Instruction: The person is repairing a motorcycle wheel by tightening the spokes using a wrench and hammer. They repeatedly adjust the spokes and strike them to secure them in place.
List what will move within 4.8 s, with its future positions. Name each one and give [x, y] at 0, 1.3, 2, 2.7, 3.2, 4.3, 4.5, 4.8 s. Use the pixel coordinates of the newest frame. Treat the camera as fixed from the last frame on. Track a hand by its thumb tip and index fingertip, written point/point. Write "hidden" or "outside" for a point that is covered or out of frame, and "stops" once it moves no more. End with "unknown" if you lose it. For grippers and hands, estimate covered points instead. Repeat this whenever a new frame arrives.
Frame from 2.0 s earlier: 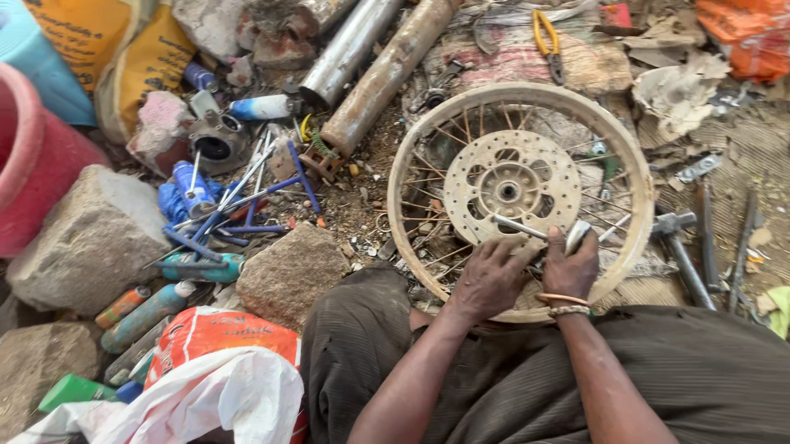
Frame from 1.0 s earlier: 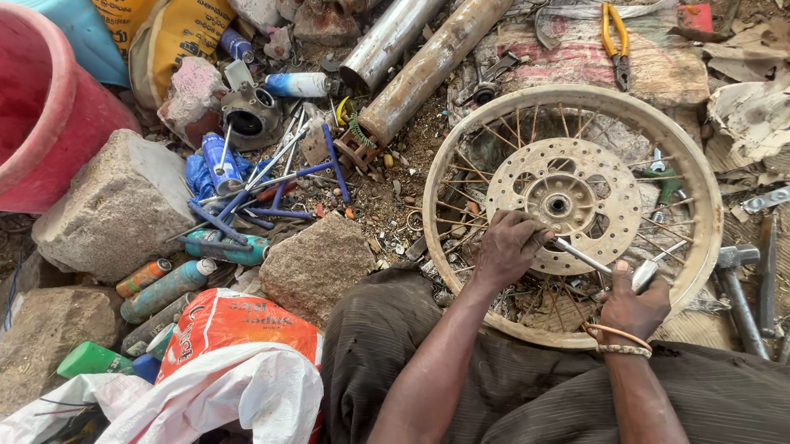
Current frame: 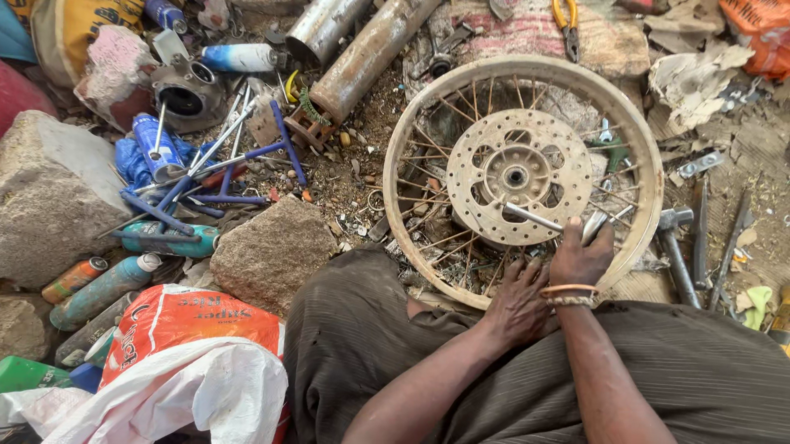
silver T-shaped socket wrench: [562, 228] [553, 224] [555, 227] [560, 226] [576, 237] [657, 274] [624, 280] [574, 268]
left hand: [553, 319]/[551, 288] [558, 305]/[559, 281] [556, 313]/[567, 296] [557, 320]/[559, 303] [499, 223]/[513, 217] [492, 228]/[492, 220] [489, 228]/[492, 219] [485, 230]/[484, 220]
right hand: [577, 223]/[582, 228] [575, 218]/[580, 218] [575, 218]/[599, 197] [583, 218]/[592, 209] [586, 230]/[591, 226] [652, 290]/[678, 266] [632, 286]/[646, 265] [555, 272]/[550, 262]

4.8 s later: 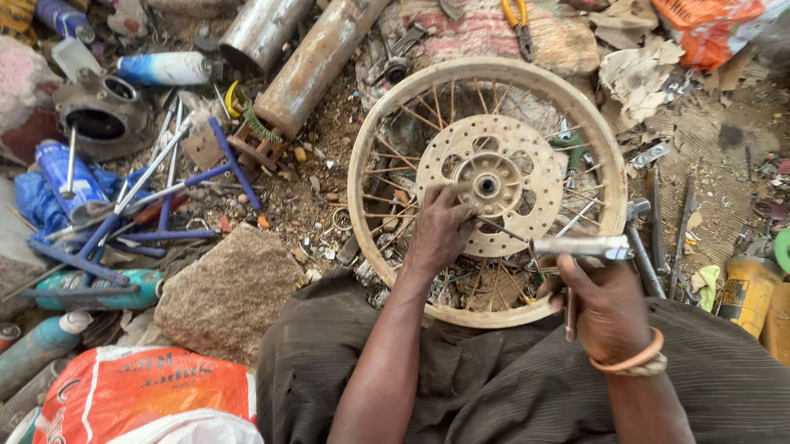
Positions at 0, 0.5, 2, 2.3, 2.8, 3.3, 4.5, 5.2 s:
silver T-shaped socket wrench: [574, 257] [516, 216] [539, 215] [547, 213] [598, 250] [581, 256] [570, 240] [536, 223]
thin dark Allen key: [500, 228] hidden [500, 225] [499, 223] [497, 223] [491, 215] [496, 213] [472, 204]
left hand: [478, 223]/[476, 214] [477, 226]/[474, 218] [477, 223]/[476, 213] [477, 221]/[474, 211] [480, 227]/[479, 209] [475, 213]/[481, 205] [481, 211]/[485, 202] [545, 311]/[542, 295]
right hand: [555, 262]/[548, 252] [517, 227]/[515, 221] [530, 226]/[528, 225] [538, 226]/[536, 230] [631, 234]/[615, 214] [608, 226]/[603, 225] [573, 235]/[593, 217] [554, 216]/[577, 197]

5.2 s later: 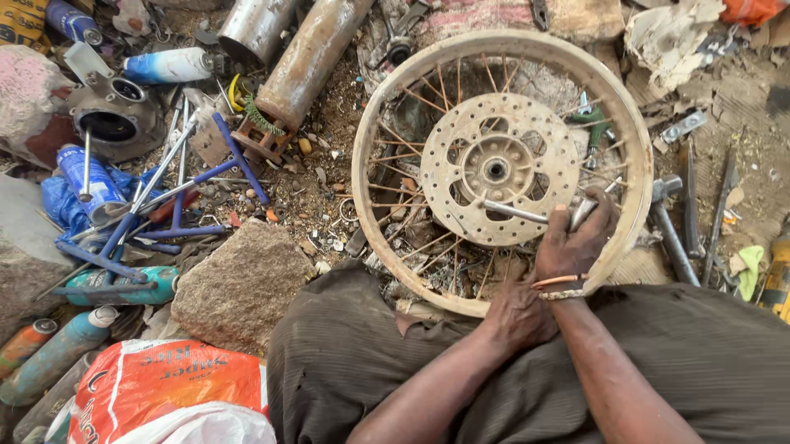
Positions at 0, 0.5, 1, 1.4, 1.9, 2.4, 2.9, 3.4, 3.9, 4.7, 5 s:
silver T-shaped socket wrench: [546, 220] [544, 207] [545, 207] [549, 210] [544, 208] [551, 211] [546, 210] [544, 202] [542, 202] [543, 195] [522, 166]
left hand: [557, 309]/[554, 292] [557, 299]/[561, 283] [554, 299]/[554, 288] [556, 306]/[550, 302] [555, 304]/[547, 300] [555, 300]/[556, 292] [554, 303]/[557, 294] [557, 306]/[554, 292] [553, 314]/[555, 301] [567, 318]/[575, 278] [561, 321]/[570, 283]
right hand: [565, 212]/[590, 192] [577, 201]/[605, 162] [573, 193]/[586, 169] [572, 182]/[591, 190] [566, 171]/[578, 175] [560, 213]/[601, 194] [573, 191]/[590, 177] [573, 174]/[584, 169] [561, 183]/[582, 169] [563, 168]/[572, 161] [530, 136]/[538, 129]

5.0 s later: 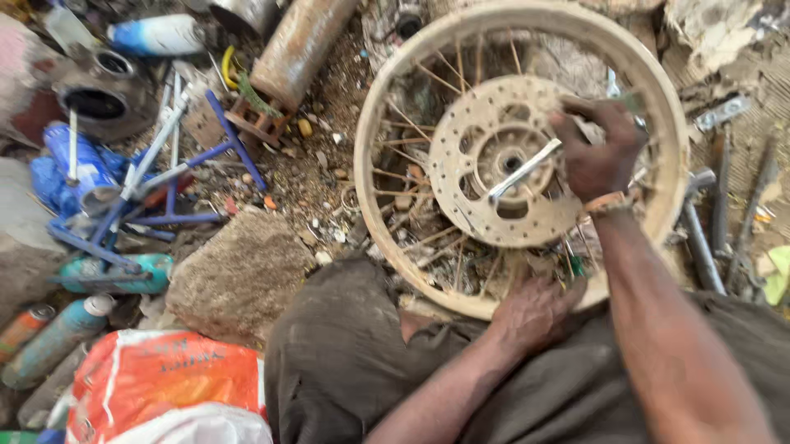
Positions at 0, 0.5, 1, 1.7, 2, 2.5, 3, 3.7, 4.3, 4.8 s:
silver T-shaped socket wrench: [543, 154] [518, 152] [615, 196] [664, 186] [725, 226] [589, 270] stops
thin dark Allen key: [489, 200] [481, 198] [474, 189] [465, 176] [460, 170] [361, 142] hidden hidden hidden hidden
metal hammer: [691, 220] [691, 220] [691, 220] [691, 220] [691, 220] [690, 207] [752, 191] outside outside [735, 123]
left hand: [571, 313]/[584, 274] [514, 244]/[512, 251] [516, 228]/[518, 214] [519, 243]/[535, 230] [459, 201]/[463, 188] [352, 165]/[365, 169] [357, 162]/[367, 170] [377, 154]/[386, 164] [369, 160]/[385, 167] [376, 158]/[388, 164]
right hand: [552, 116]/[561, 108] [524, 122]/[538, 104] [626, 161]/[646, 142] [680, 154]/[704, 141] [723, 200]/[729, 174] [675, 224]/[698, 221] [742, 210]/[750, 223] [718, 184]/[749, 195] [748, 157]/[778, 151] [691, 172]/[698, 172]

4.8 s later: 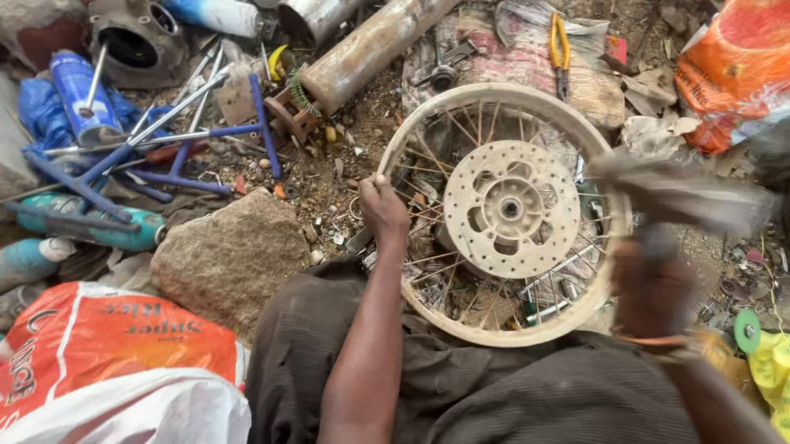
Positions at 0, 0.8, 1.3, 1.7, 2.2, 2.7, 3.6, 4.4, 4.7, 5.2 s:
thin dark Allen key: hidden hidden [518, 242] [488, 232] [482, 226] [481, 225] [497, 244] [502, 264] [473, 257] [466, 263]
metal hammer: [667, 216] [701, 244] [647, 307] stops
left hand: [378, 176]/[385, 185] [438, 185]/[448, 181] [502, 241]/[513, 229] [480, 212]/[482, 203] [482, 212]/[481, 204] [482, 212]/[481, 205] [491, 233]/[493, 219] [486, 254]/[485, 245] [456, 248]/[459, 242] [448, 261]/[454, 246]
right hand: [629, 247]/[632, 249] [686, 269]/[693, 301] [539, 261]/[537, 237] [503, 249]/[502, 239] [499, 246]/[500, 237] [502, 251]/[497, 242] [517, 258]/[520, 244] [520, 281]/[522, 272] [652, 294]/[655, 304] [548, 327]/[551, 316]

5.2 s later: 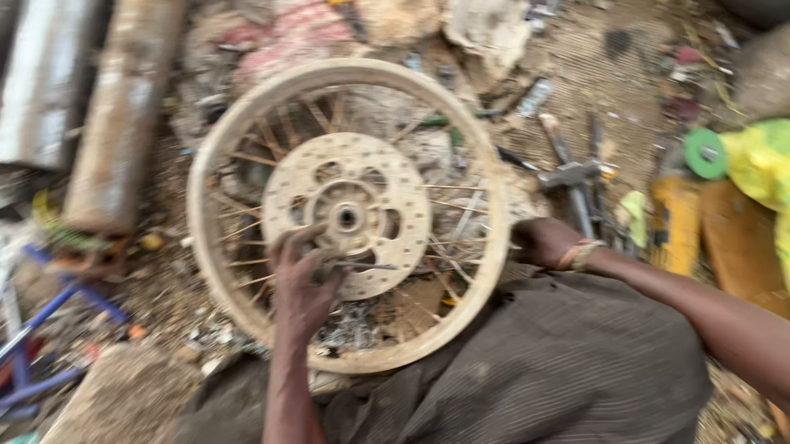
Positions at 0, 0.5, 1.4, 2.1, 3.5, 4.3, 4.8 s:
silver T-shaped socket wrench: hidden hidden [436, 220] [495, 232] [476, 224] [462, 224] [453, 221]
thin dark Allen key: [368, 265] [382, 246] [382, 233] [396, 241] [382, 238] hidden hidden
left hand: [350, 274]/[343, 259] [363, 256]/[354, 242] [376, 241]/[367, 234] [381, 243]/[376, 230] [376, 244]/[374, 232] [378, 241]/[376, 229] [374, 242]/[371, 241]
right hand: [512, 254]/[513, 238] [635, 153]/[632, 135] [406, 250]/[409, 242] [500, 220]/[498, 189] [480, 240]/[490, 195] [462, 239]/[475, 195] [451, 218]/[460, 206]

